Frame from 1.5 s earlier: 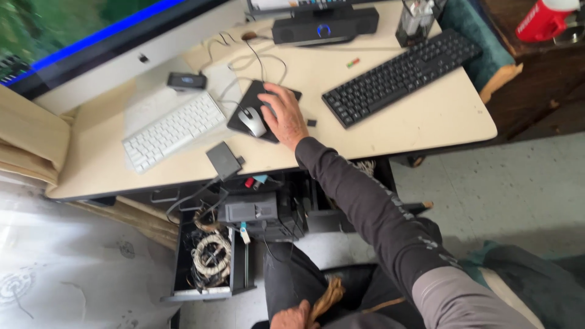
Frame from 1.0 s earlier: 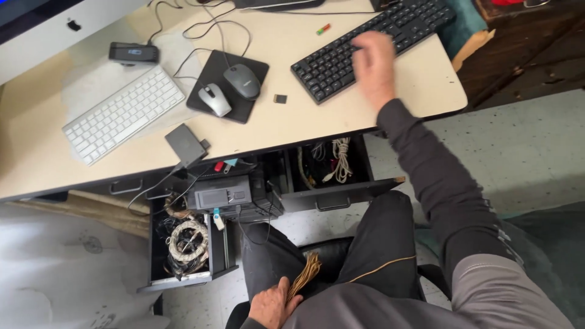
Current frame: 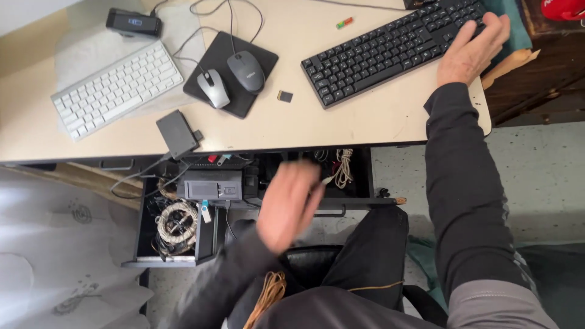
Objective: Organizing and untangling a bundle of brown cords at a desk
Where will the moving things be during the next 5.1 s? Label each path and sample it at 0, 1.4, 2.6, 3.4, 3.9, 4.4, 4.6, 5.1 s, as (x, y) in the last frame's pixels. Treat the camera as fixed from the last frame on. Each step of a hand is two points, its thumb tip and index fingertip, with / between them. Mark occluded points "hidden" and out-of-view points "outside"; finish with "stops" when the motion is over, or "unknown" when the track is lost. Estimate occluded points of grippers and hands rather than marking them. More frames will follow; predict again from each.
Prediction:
black keyboard: (398, 50) (397, 72) (403, 73) stops
left hand: (319, 189)/(316, 178) (341, 106)/(316, 81) (320, 99)/(318, 84) (321, 102)/(319, 82) (327, 100)/(325, 87) (324, 100)/(322, 80) (323, 102)/(322, 83) (328, 101)/(325, 87)
right hand: (476, 23)/(486, 14) (471, 66)/(488, 63) (335, 103)/(334, 89) (403, 83)/(393, 79) (340, 93)/(338, 85) (380, 92)/(371, 93) (386, 86)/(377, 85) (350, 105)/(357, 91)

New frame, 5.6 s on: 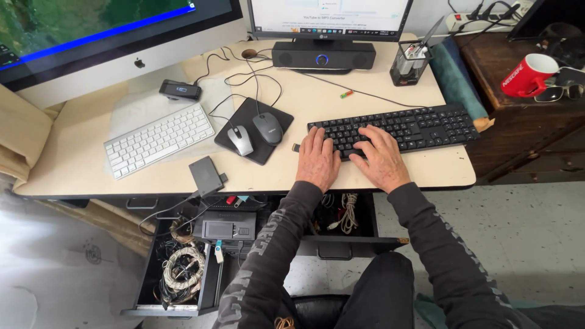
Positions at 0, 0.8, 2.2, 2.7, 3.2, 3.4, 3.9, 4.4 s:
right hand: (349, 156)/(357, 146) (363, 144)/(366, 137) (377, 134)/(379, 130) (341, 151)/(344, 141) (423, 131)/(426, 125) (432, 130)/(433, 128) (405, 135)/(417, 128) (350, 157)/(350, 151)

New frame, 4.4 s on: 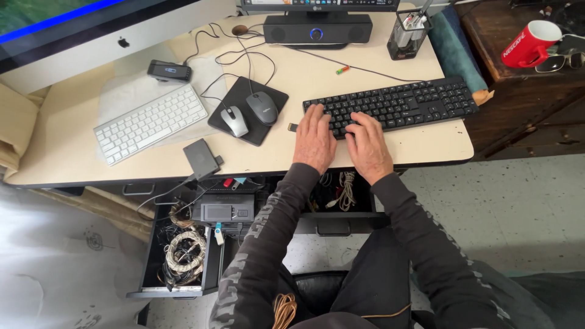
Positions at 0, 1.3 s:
left hand: (329, 132)/(328, 117) (284, 311)/(280, 306)
right hand: (348, 135)/(348, 128) (248, 109)/(246, 95)

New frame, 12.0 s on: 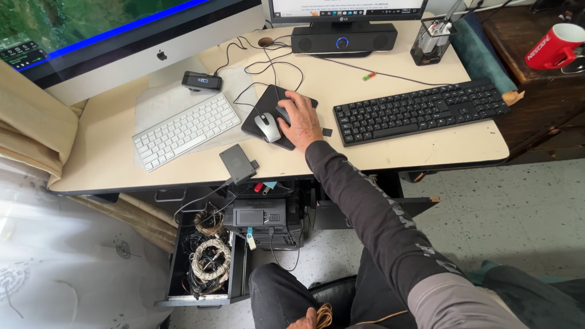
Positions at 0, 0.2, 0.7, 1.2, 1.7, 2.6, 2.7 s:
bundle of brown cord: hidden (323, 316) (318, 300) (347, 303) (365, 272) (323, 270) (331, 273)
right hand: (280, 119)/(281, 105) (282, 121)/(283, 101) (318, 247)/(305, 230) outside/(338, 286) (366, 308)/(360, 297) (394, 267)/(391, 269) (381, 292)/(367, 279)

